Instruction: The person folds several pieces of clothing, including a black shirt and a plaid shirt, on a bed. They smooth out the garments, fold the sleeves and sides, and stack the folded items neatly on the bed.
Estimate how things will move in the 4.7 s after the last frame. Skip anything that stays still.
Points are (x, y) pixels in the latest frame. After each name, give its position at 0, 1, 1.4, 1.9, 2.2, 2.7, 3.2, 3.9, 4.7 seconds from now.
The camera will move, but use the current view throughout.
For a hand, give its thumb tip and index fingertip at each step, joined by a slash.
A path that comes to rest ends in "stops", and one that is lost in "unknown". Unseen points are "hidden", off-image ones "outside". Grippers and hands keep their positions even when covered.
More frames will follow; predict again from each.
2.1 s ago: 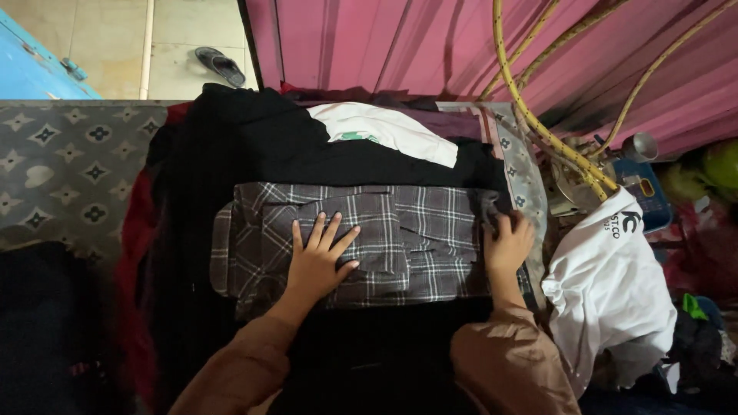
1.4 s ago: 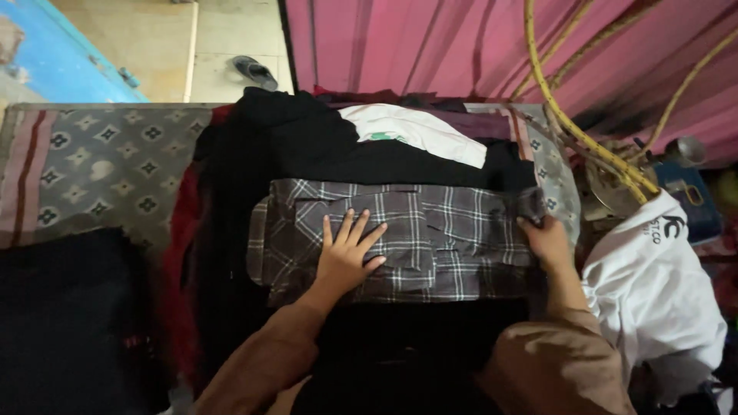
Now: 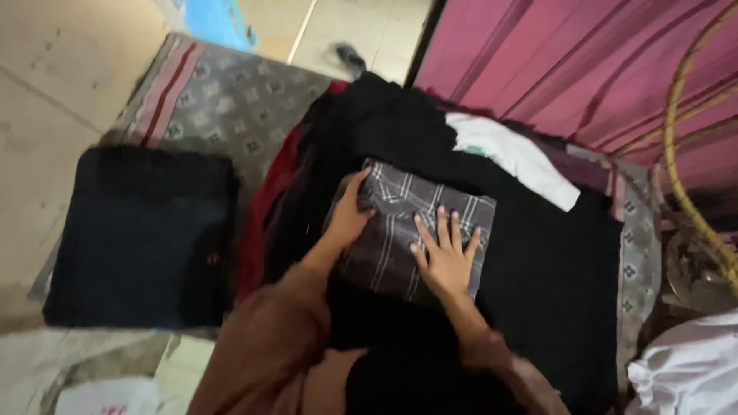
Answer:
gray plaid shirt: (413, 233) (452, 220) (416, 239) (429, 237) (428, 249) (438, 246) (430, 237) (219, 266) (158, 227)
left hand: (374, 207)/(369, 167) (395, 138)/(397, 143) (374, 197)/(363, 194) (383, 220)/(364, 217) (397, 184)/(388, 188) (395, 234)/(373, 212) (387, 256)/(359, 242) (152, 294)/(134, 241) (87, 229)/(53, 215)
right hand: (413, 244)/(418, 216) (520, 253)/(518, 238) (490, 233)/(486, 226) (488, 232)/(487, 239) (493, 217)/(491, 228) (450, 256)/(454, 244) (479, 247)/(485, 244) (306, 212)/(291, 199) (253, 207)/(259, 191)

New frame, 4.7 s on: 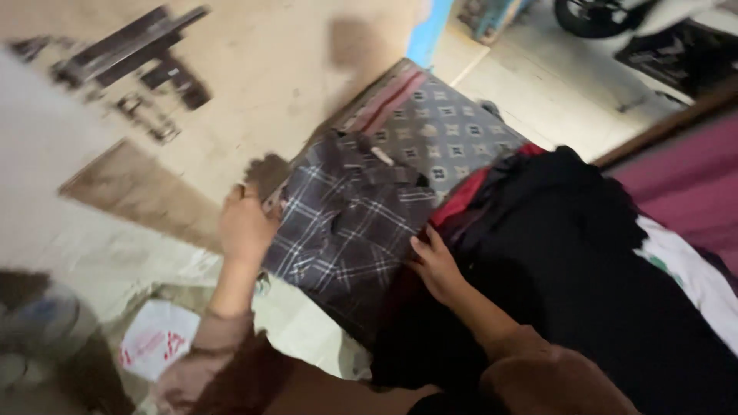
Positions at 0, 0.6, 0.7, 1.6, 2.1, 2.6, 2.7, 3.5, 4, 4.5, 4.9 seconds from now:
gray plaid shirt: (346, 228) hidden hidden (340, 211) stops
black shirt with white sleeves: (565, 277) (565, 277) (565, 277) (563, 313) (589, 342) (562, 329) (560, 326) (577, 332) (557, 314) (614, 340) (576, 320)
left hand: (291, 205)/(271, 181) (480, 223)/(497, 198) (504, 234)/(523, 210) (443, 326)/(429, 295) (441, 328)/(428, 325) (427, 366)/(423, 349) (410, 359)/(416, 345) (435, 408)/(435, 402) (495, 298)/(493, 282) (610, 308)/(589, 311) (450, 385)/(449, 390)
right hand: (415, 239)/(420, 225) outside outside outside outside outside outside outside outside outside outside

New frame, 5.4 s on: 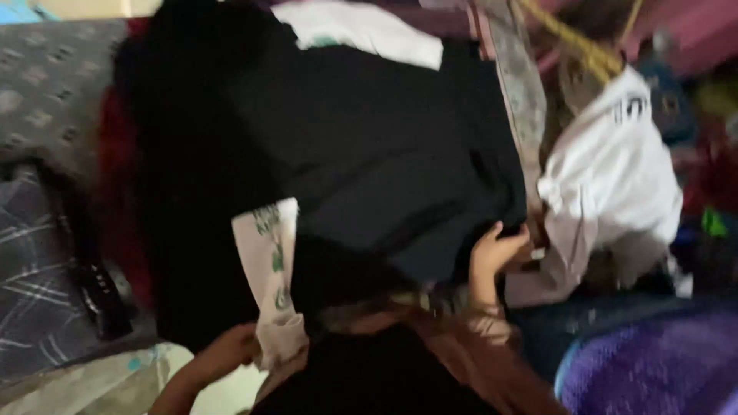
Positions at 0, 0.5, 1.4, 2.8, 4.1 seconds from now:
black shirt with white sleeves: (329, 173) (341, 164) (348, 187) (327, 188) (282, 188)
left hand: (261, 337)/(275, 325) (259, 334)/(257, 348) (213, 222)/(202, 220) (179, 246)/(149, 244) (178, 261)/(169, 272)
right hand: (503, 214)/(530, 221) (544, 255)/(555, 248) (508, 182)/(514, 192) (500, 171)/(515, 172) (336, 91)/(335, 72)

